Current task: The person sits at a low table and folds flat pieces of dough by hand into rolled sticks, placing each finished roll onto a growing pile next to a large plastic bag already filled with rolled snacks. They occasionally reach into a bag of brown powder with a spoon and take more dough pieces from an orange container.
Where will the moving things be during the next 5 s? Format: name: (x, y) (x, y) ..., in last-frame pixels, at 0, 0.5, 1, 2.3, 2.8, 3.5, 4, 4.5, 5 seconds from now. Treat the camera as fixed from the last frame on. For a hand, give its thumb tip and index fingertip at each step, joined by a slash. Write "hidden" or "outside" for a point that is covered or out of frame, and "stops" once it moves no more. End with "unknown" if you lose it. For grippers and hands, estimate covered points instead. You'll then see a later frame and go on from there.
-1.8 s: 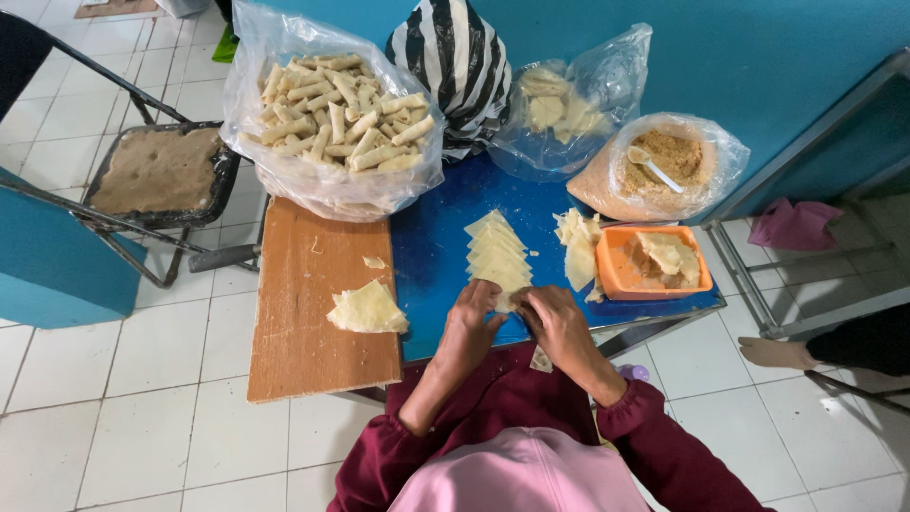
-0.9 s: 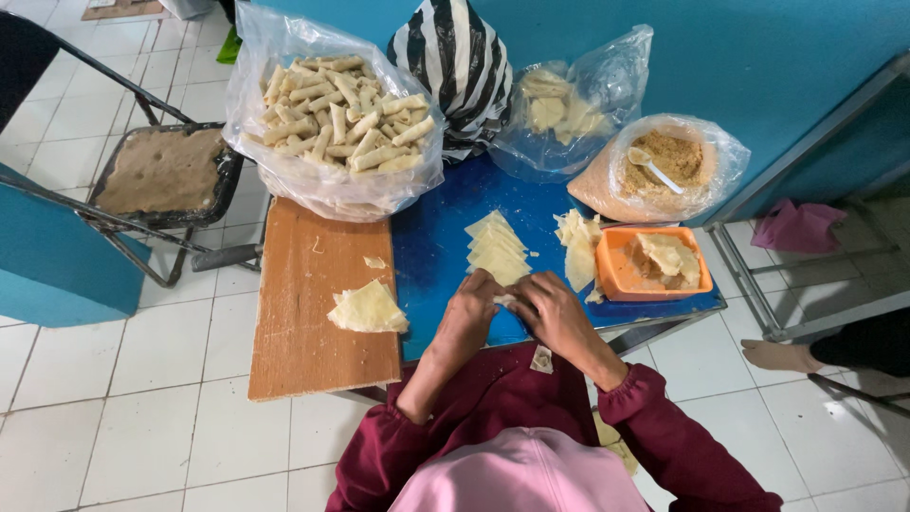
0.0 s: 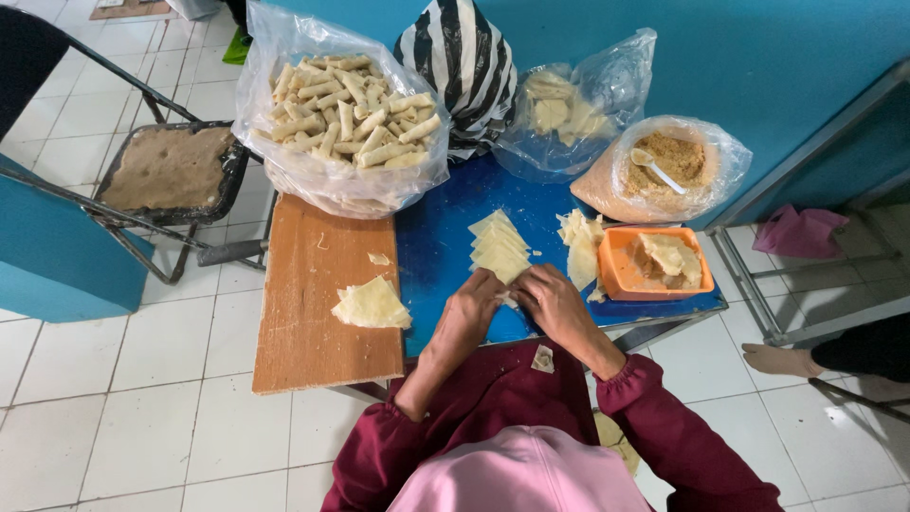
white plastic spoon: (657, 172) (657, 172) (657, 172) (657, 172) (660, 170) (664, 167) (670, 180) (577, 229) (524, 291)
thin dough wrapper: (506, 296) (506, 294) (508, 292) (510, 262) hidden hidden hidden hidden hidden
left hand: (496, 296)/(502, 292) (498, 290)/(498, 289) (503, 289)/(499, 286) (482, 323)/(499, 291) (480, 323)/(499, 292) (489, 301)/(478, 294) (486, 298)/(477, 292) (486, 297)/(482, 287) (485, 294)/(478, 280)
right hand: (515, 294)/(516, 287) (511, 296)/(511, 288) (511, 295)/(513, 284) (505, 264)/(493, 240) (579, 105)/(568, 84) (690, 183)/(685, 180) (706, 195)/(705, 191) (626, 255)/(613, 249) (559, 302)/(558, 294)

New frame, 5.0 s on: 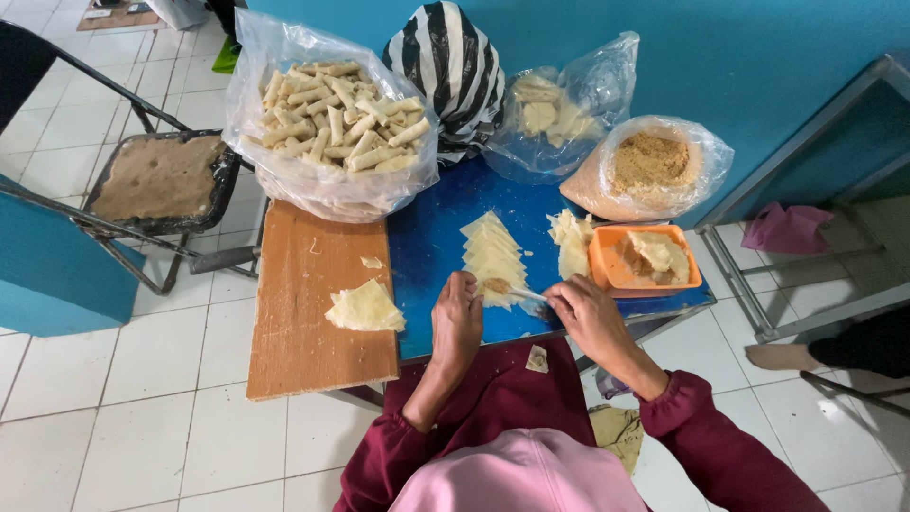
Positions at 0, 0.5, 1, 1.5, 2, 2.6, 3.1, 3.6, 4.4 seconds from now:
white plastic spoon: (518, 292) (546, 279) (669, 177) stops
left hand: (479, 296)/(471, 282) (485, 294)/(481, 278) (494, 306)/(489, 281) (486, 311)/(489, 290) (495, 318)/(492, 292) (499, 319)/(493, 289) (492, 291)/(492, 289) (489, 283)/(489, 283) (489, 282)/(488, 281)
right hand: (552, 302)/(551, 294) (587, 293)/(582, 283) (657, 206)/(658, 186) (526, 296)/(533, 287) (519, 298)/(516, 285) (516, 302)/(514, 285) (512, 284)/(514, 277) (503, 294)/(503, 283) (500, 291)/(502, 280)

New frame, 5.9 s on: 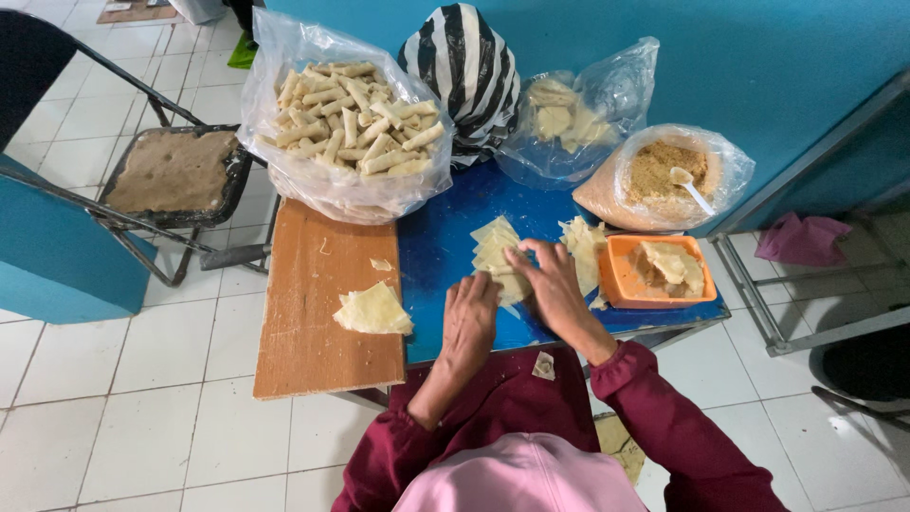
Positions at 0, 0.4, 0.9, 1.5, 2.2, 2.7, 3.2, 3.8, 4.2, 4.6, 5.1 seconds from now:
white plastic spoon: (691, 189) (691, 189) (691, 189) (677, 186) (690, 183) (684, 183) (568, 244) (527, 286) (607, 221) (664, 181) (664, 181)
left hand: (495, 296)/(498, 284) (488, 310)/(499, 289) (496, 306)/(502, 290) (484, 298)/(470, 287) (484, 292)/(480, 291) (485, 294)/(481, 282) (483, 293)/(477, 272) (488, 291)/(480, 268) (494, 296)/(489, 271) stops
right hand: (532, 272)/(506, 251) (504, 266)/(499, 258) (554, 113)/(539, 102) (700, 203)/(703, 194) (725, 193)/(725, 186) (720, 194)/(720, 186) (603, 252)/(596, 241) (554, 286)/(552, 283) (639, 237)/(643, 240) (628, 218)/(619, 214) (531, 297)/(532, 284)

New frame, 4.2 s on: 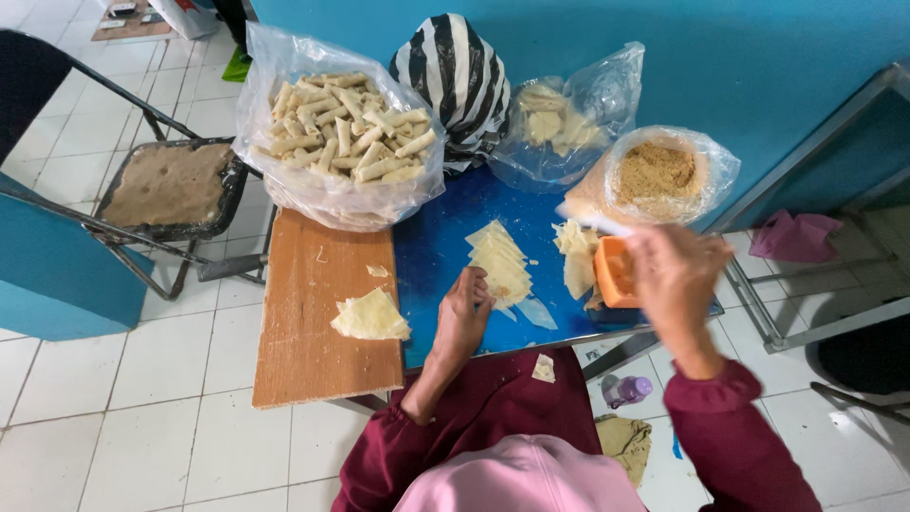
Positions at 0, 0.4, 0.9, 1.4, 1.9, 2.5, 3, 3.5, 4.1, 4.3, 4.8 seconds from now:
white plastic spoon: (599, 222) (652, 181) stops
thin dough wrapper: (505, 290) (507, 288) (508, 291) (500, 295) (500, 287) (498, 285) (500, 283) (496, 261) (462, 148) hidden hidden
left hand: (491, 300)/(485, 275) (493, 306)/(490, 279) (491, 300)/(489, 280) (500, 313)/(495, 289) (491, 285)/(492, 283) (490, 281)/(488, 288) (486, 280)/(487, 281) (484, 310)/(493, 286) (498, 310)/(500, 287) (498, 309)/(501, 288) (489, 297)/(478, 280)
right hand: (631, 237)/(635, 240) (620, 219)/(611, 216) (527, 300)/(528, 286) (513, 300)/(506, 292) (509, 287)/(506, 279) (503, 296)/(504, 286) (513, 292)/(506, 280) (522, 266)/(497, 234) (519, 158)/(509, 122) (555, 129)/(544, 100) (671, 201)/(678, 189)

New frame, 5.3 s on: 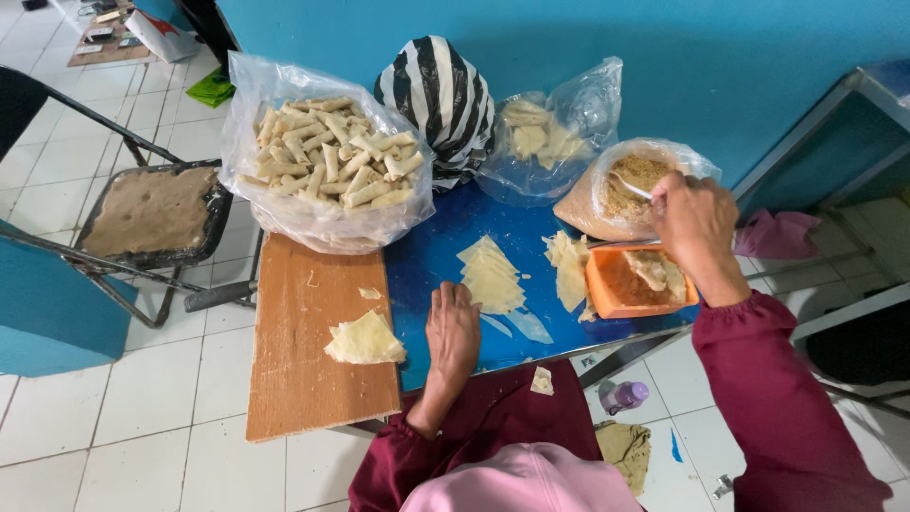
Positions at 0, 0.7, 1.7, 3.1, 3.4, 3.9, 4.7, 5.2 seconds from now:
white plastic spoon: (638, 191) (639, 209) (511, 297) (636, 192) stops
left hand: (477, 306)/(466, 297) (474, 302)/(472, 296) (478, 299)/(474, 281) (488, 309)/(487, 287) (494, 313)/(490, 286) (494, 312)/(490, 294) (485, 291)/(485, 291) (474, 286)/(481, 282)
right hand: (661, 202)/(663, 197) (669, 218)/(664, 207) (543, 302)/(536, 293) (523, 296)/(528, 290) (519, 300)/(513, 282) (510, 294)/(508, 287) (499, 296)/(498, 285) (506, 291)/(498, 277)

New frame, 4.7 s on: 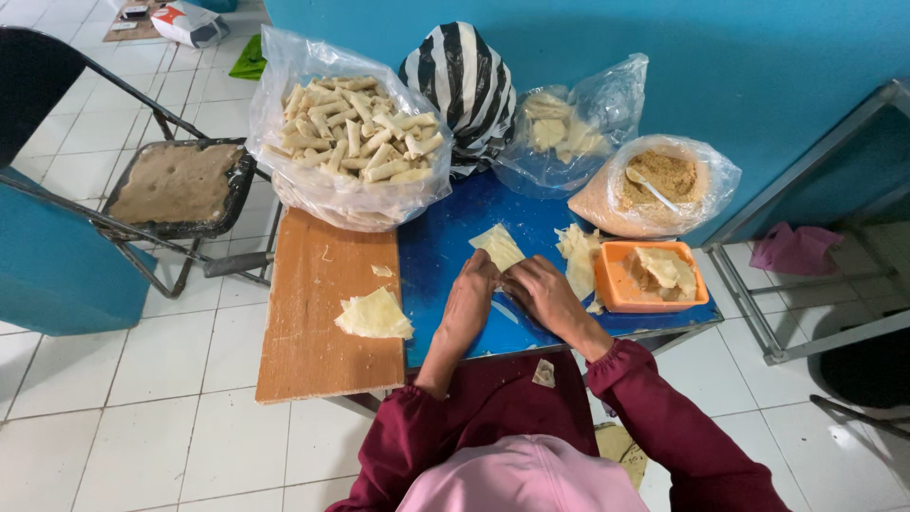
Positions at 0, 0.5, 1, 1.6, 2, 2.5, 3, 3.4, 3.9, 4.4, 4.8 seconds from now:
white plastic spoon: (651, 188) (651, 188) (651, 188) (651, 188) (651, 188) (652, 189) (665, 174) (651, 184) (653, 186) (524, 271) (519, 273)
thin dough wrapper: (499, 280) (500, 278) (508, 252) (520, 255) hidden hidden hidden hidden hidden hidden hidden
left hand: (494, 280)/(494, 280) (484, 275)/(491, 271) (485, 301)/(494, 280) (487, 302)/(495, 278) (484, 302)/(493, 277) (492, 296)/(493, 280) (491, 297)/(492, 279) (490, 297)/(491, 279) (489, 293)/(489, 280) (478, 282)/(468, 272) (476, 278)/(469, 272)
right hand: (507, 286)/(508, 276) (514, 282)/(508, 268) (520, 267)/(502, 240) (519, 252)/(513, 250) (530, 107)/(513, 90) (666, 194)/(670, 192) (680, 181)/(675, 179) (654, 181)/(647, 181) (669, 199)/(666, 192) (536, 270)/(534, 267) (541, 280)/(535, 270)

